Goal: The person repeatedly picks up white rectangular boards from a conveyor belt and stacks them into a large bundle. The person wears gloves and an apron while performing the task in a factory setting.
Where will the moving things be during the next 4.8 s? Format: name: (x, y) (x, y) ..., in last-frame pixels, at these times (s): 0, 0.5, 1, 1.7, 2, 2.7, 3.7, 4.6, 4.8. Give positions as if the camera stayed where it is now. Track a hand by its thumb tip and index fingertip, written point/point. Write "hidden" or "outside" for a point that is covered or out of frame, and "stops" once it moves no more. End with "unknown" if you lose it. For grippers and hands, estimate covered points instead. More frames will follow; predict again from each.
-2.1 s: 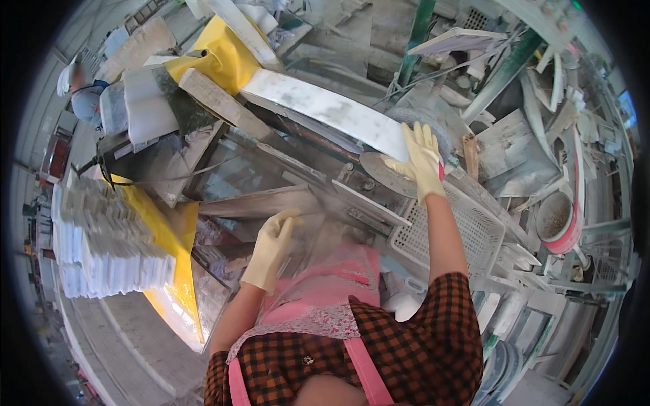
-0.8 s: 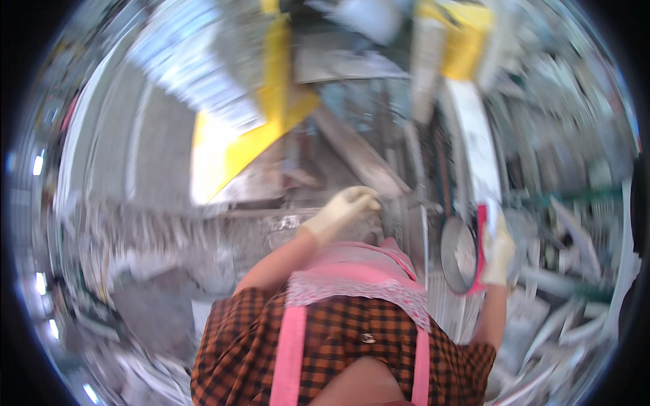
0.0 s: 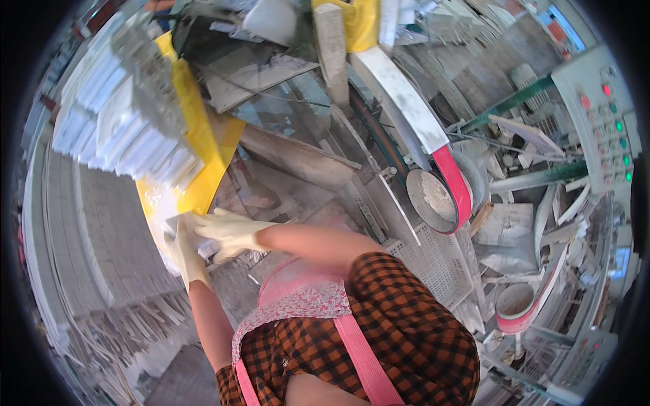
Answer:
few white square tiles: (431, 134) (438, 148) (423, 122) (408, 103) (218, 200) hidden hidden hidden hidden
few white square tiles: hidden hidden hidden hidden hidden (422, 96) (422, 96) (452, 147) (453, 128)
left hand: (180, 222)/(175, 218) (173, 224)/(164, 223) (172, 223)/(163, 222) (185, 216)/(177, 219) (195, 213)/(186, 218) (186, 215)/(172, 223) (180, 224)/(167, 230) (178, 212)/(171, 217) (181, 213)/(174, 218)
right hand: (202, 246)/(199, 226) (431, 167)/(439, 138) (419, 138)/(420, 117) (400, 97)/(409, 89) (228, 181)/(229, 180) (336, 121)/(334, 114) (364, 93)/(371, 74) (428, 154)/(425, 136) (427, 141)/(424, 122)

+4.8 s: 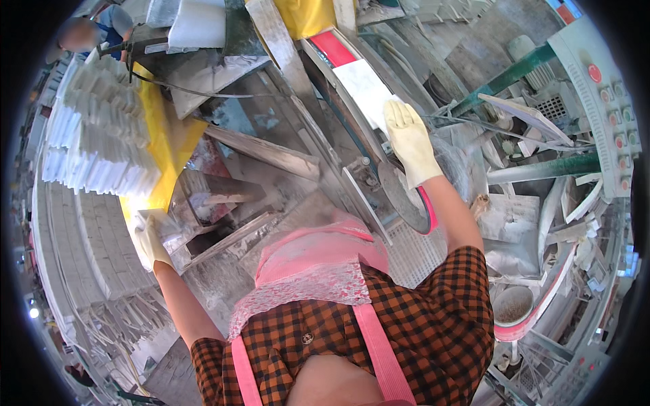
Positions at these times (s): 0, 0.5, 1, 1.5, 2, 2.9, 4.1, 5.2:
small stack of white square tiles: (152, 228) (152, 229) (160, 225) (164, 226) (158, 225) (150, 226) (150, 218) (132, 243)
few white square tiles: (391, 114) (357, 111) (146, 218) hidden hidden hidden hidden hidden
white square tile: (354, 77) (354, 77) (354, 77) (354, 77) (363, 88) (163, 216) hidden hidden
left hand: (151, 216)/(148, 219) (157, 215)/(147, 226) (155, 208)/(152, 220) (158, 212)/(142, 223) (151, 215)/(141, 221) (151, 208)/(147, 220) (169, 207)/(161, 218) (128, 248)/(136, 236)
right hand: (396, 129)/(391, 106) (383, 110)/(377, 90) (167, 201)/(169, 200) (193, 210)/(183, 191) (375, 107)/(367, 85) (161, 215)/(165, 210) (285, 163)/(281, 164) (162, 210)/(162, 198)

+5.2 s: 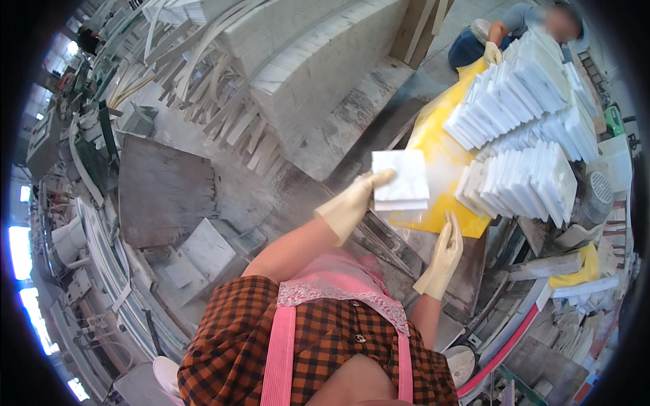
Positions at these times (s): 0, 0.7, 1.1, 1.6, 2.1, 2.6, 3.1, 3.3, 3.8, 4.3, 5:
small stack of white square tiles: (400, 180) (276, 66) (310, 39) (376, 3) outside outside outside outside outside stops
left hand: (393, 173)/(400, 173) (259, 57)/(266, 63) (300, 35)/(309, 42) outside/(368, 9) outside outside outside outside stops
right hand: (446, 224)/(451, 213) (420, 174)/(434, 165) (421, 177)/(432, 170) (393, 38)/(389, 40) (400, 41)/(397, 47) (406, 45)/(401, 52) (413, 6)/(409, 12) outside outside outside outside

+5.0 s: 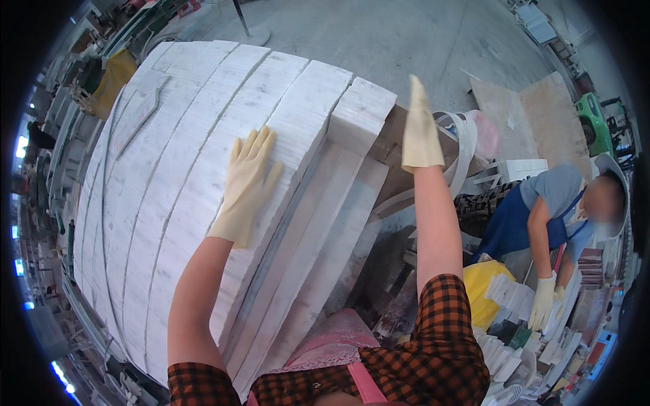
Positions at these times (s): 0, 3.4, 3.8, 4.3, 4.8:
left hand: (278, 163)/(269, 132) (251, 372)/(253, 362) (251, 377)/(258, 372) outside (309, 380)/(309, 375)
right hand: (420, 85)/(410, 74) (354, 393)/(362, 387) (367, 403)/(380, 402) (366, 403)/(378, 400) (320, 392)/(319, 389)

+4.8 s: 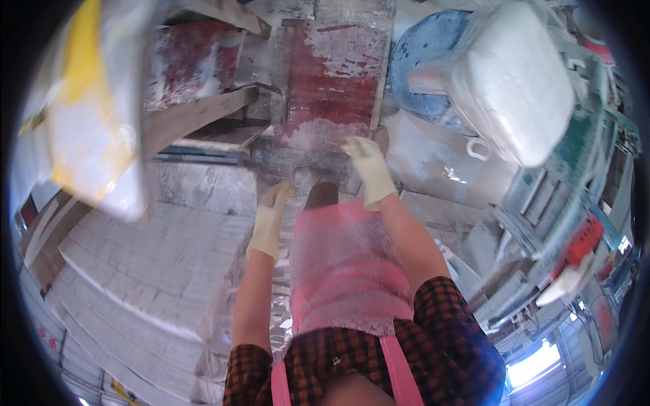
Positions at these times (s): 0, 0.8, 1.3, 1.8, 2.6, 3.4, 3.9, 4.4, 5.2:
worn red plywood board: (333, 81) (337, 93) (309, 90) (284, 103) (281, 86) (275, 48) (284, 54) (291, 52) outside
left hand: (284, 189)/(285, 182) (339, 163)/(336, 159) (309, 161)/(321, 164) (270, 179)/(277, 183) (259, 220)/(261, 219) (296, 94)/(264, 87) (292, 104)/(286, 107) (300, 107)/(295, 108) outside
right hand: (346, 140)/(346, 139) (364, 139)/(364, 142) (311, 159)/(329, 162) (270, 169)/(294, 169) (374, 133)/(369, 126) (509, 17)/(500, 15) outside outside outside

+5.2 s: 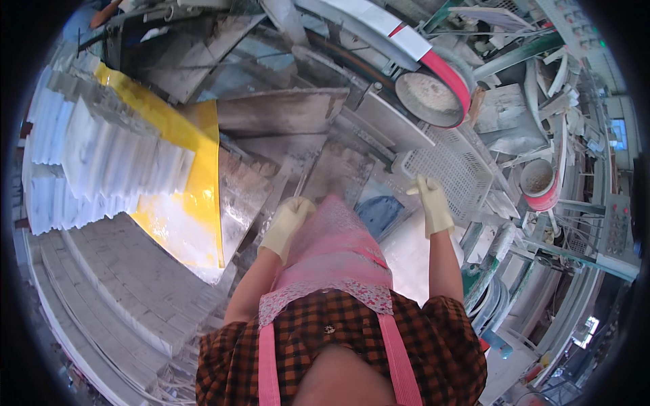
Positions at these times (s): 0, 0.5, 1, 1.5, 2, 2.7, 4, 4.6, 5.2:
few white square tiles: (411, 43) (414, 45) (395, 29) (387, 25) (225, 179) (213, 241) (204, 248) stops
few white square tiles: hidden hidden hidden hidden hidden (369, 9) (369, 9) (407, 41) (396, 31)
left hand: (307, 200)/(309, 205) (249, 140)/(246, 136) (247, 161)/(244, 160) (264, 151)/(261, 158) (219, 205)/(208, 205) (205, 232)/(191, 243) (203, 227)/(204, 241) (197, 238)/(192, 244) (197, 240)/(191, 249)
right hand: (419, 176)/(415, 183) (421, 72)/(414, 45) (399, 43)/(389, 27) (384, 30)/(378, 16) (220, 172)/(220, 171) (299, 62)/(292, 56) (336, 21)/(330, 7) (411, 71)/(398, 40) (395, 47)/(384, 30)

